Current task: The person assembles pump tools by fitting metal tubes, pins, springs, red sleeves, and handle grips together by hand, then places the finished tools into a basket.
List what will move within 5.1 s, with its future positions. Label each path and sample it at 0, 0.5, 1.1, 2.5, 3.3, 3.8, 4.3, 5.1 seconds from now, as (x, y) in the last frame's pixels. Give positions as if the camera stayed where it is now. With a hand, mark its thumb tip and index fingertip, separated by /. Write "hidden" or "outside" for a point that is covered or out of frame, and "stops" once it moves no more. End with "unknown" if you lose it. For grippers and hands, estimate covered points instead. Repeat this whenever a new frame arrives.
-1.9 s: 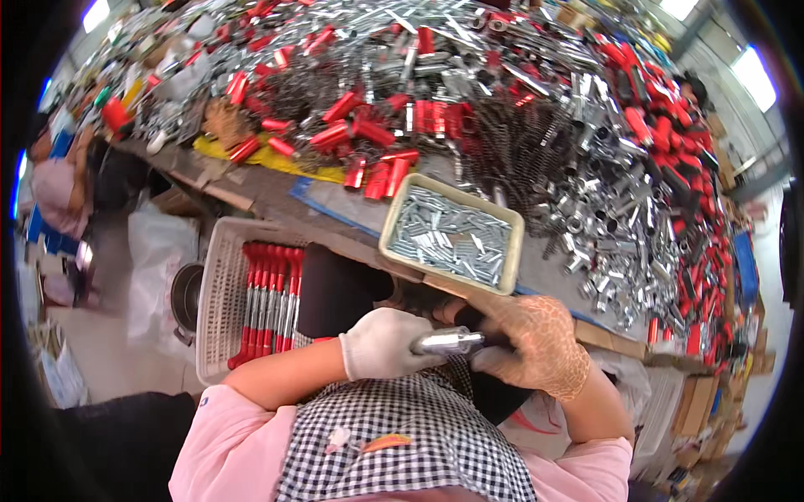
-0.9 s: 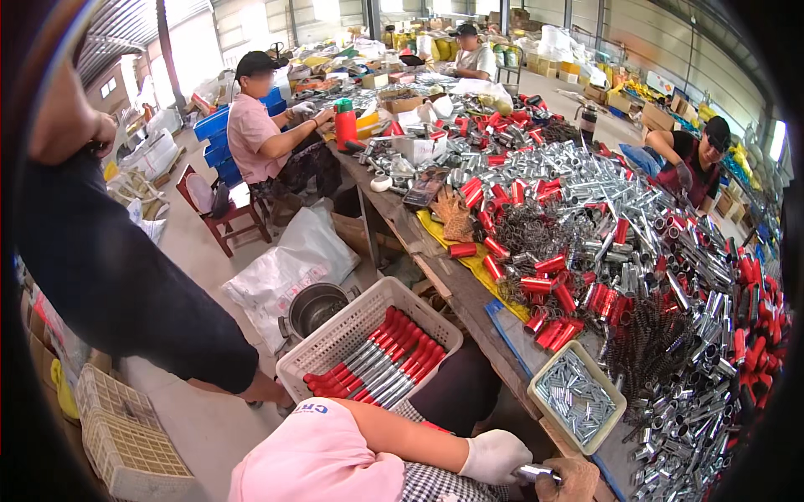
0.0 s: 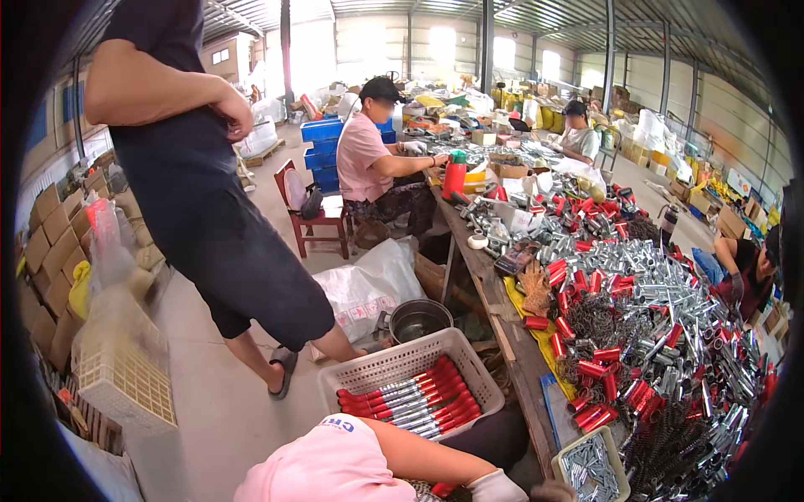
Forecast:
chrome pump tool with red sleeve and pistol grip: outside outside (499, 487) hidden hidden hidden outside (509, 457)
left hand: outside outside (520, 498)/(512, 484) outside outside outside (521, 499)/outside (506, 384)/(503, 396)
right hand: outside (534, 501)/outside outside/(514, 495) outside/(510, 497) outside/(513, 499) outside outside outside/(514, 485)

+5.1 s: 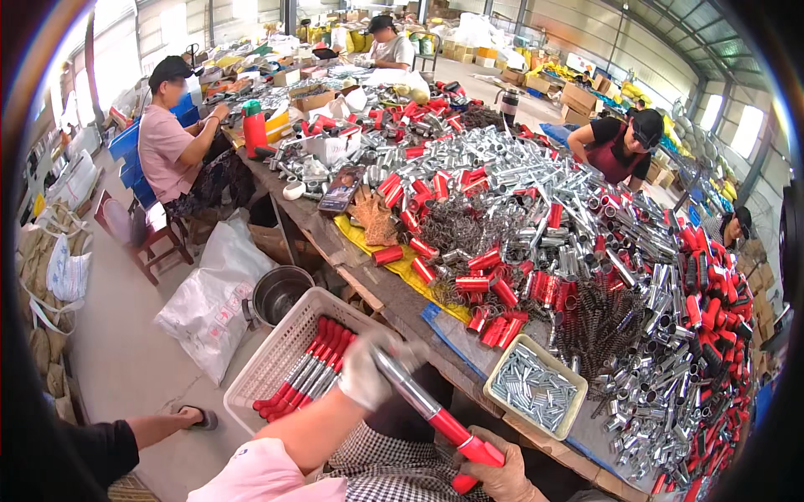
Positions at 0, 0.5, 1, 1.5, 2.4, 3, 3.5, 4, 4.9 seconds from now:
chrome pump tool with red sleeve and pistol grip: (437, 415) (417, 437) (368, 419) (375, 439) (365, 407) (359, 414) (384, 383) (349, 401) hidden
left hand: (387, 341)/(392, 356) (351, 368)/(393, 396) (372, 431)/(365, 429) (328, 439)/(323, 424) (351, 426)/(349, 426) (345, 440)/(348, 429) (392, 378)/(393, 370) (368, 377)/(370, 363) (526, 227)/(518, 222)
right hand: (471, 463)/(463, 435) (451, 451)/(423, 447) (400, 437)/(395, 432) (386, 428)/(380, 439) (430, 434)/(425, 438) (427, 434)/(422, 434) (435, 447)/(432, 443) (427, 442)/(428, 434) (548, 477)/(551, 462)

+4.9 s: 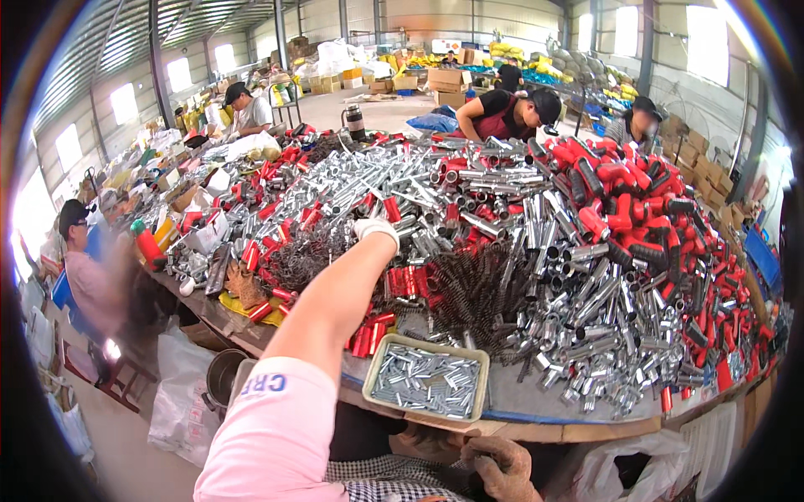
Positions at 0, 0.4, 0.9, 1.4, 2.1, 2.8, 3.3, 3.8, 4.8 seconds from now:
chrome barrel tube: hidden hidden hidden hidden (460, 446) (441, 448) (461, 426) (458, 434) (459, 453)
short silver metal fitting: hidden hidden hidden (526, 362) (452, 410) (432, 416) (406, 394) (438, 417) (450, 445)
left hand: (392, 231)/(386, 229) (406, 219)/(394, 210) (405, 227)/(406, 226) (485, 351)/(492, 344) (456, 424)/(468, 407) (447, 424)/(460, 399) (392, 378)/(402, 380) (422, 428)/(433, 426) (454, 457)/(470, 444)
right hand: (478, 461)/(475, 445) (509, 457)/(503, 449) (483, 457)/(481, 446) (550, 383)/(507, 377) (456, 457)/(454, 452) (442, 447)/(443, 446) (453, 442)/(448, 431) (449, 440)/(451, 430) (439, 465)/(454, 428)

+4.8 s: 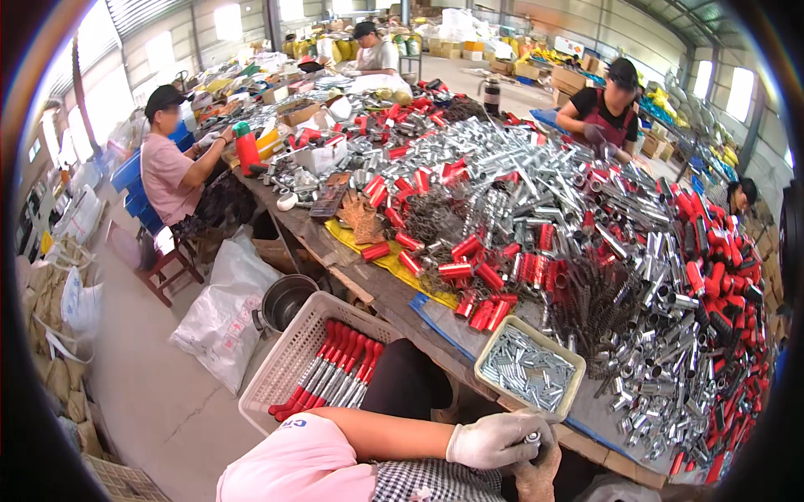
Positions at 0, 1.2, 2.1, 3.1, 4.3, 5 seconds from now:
chrome barrel tube: (533, 446) (610, 423) (563, 419) (570, 446) (555, 443) (535, 433)
short silver metal fitting: (531, 437) (618, 411) hidden hidden hidden hidden
silver metal rod: hidden hidden (516, 176) (560, 433) (527, 407) hidden
left hand: (533, 448)/(548, 439) (617, 424)/(617, 418) (521, 200)/(511, 195) (552, 445)/(575, 437) (514, 412)/(538, 402) (514, 354)/(518, 339)
right hand: (509, 453)/(527, 420) (589, 431)/(620, 413) (559, 449)/(563, 428) (553, 455)/(603, 415) (554, 465)/(566, 450) (527, 452)/(541, 434)

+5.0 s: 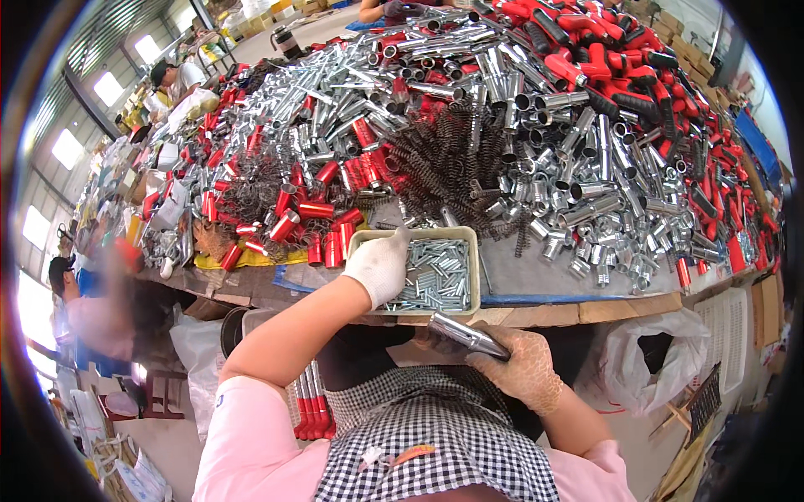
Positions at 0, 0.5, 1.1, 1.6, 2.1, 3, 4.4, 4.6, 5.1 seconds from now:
chrome barrel tube: (469, 336) (475, 351) (473, 377) (458, 364) (437, 353) (435, 325) (447, 335) stops
red cylindrical sleeve: hidden hidden hidden hidden hidden (373, 275) (410, 292) (411, 289) (419, 288)
left hand: (404, 264)/(400, 247) (447, 348)/(447, 343) (456, 389)/(449, 370) (436, 373)/(441, 359) (414, 360)/(410, 352) (350, 269)/(358, 247) (431, 324)/(423, 278) (428, 324)/(425, 277) (434, 327)/(428, 277)
right hand: (471, 362)/(478, 334) (464, 368)/(475, 339) (476, 384)/(474, 348) (484, 381)/(472, 341) (460, 374)/(439, 328) (448, 368)/(447, 330) (447, 353)/(436, 338) (445, 348)/(434, 341) (452, 349)/(438, 340)

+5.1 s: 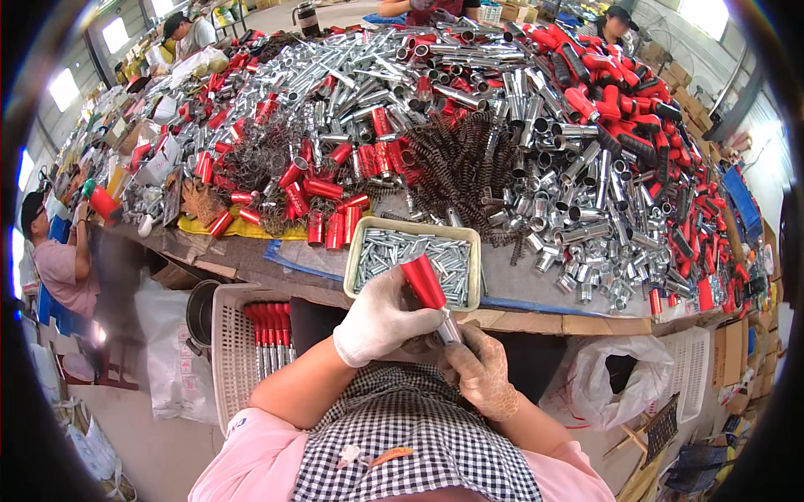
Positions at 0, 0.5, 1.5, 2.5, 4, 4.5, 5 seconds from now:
chrome barrel tube: (450, 333) (446, 336) hidden (453, 351) (417, 348) (422, 341) hidden
red cylindrical sleeve: (423, 282) (415, 286) (434, 281) (461, 282) (448, 345) (457, 338) (419, 310)
left hand: (437, 322)/(431, 274) (433, 325)/(427, 273) (453, 314)/(443, 297) (458, 317)/(472, 308) (445, 366)/(431, 344) (456, 355)/(446, 332) (434, 329)/(418, 316)
right hand: (450, 345)/(433, 336) (444, 351)/(431, 342) (460, 328)/(455, 334) (453, 348)/(437, 334) (492, 349)/(479, 325) (491, 351)/(478, 326) (610, 128)/(605, 98)

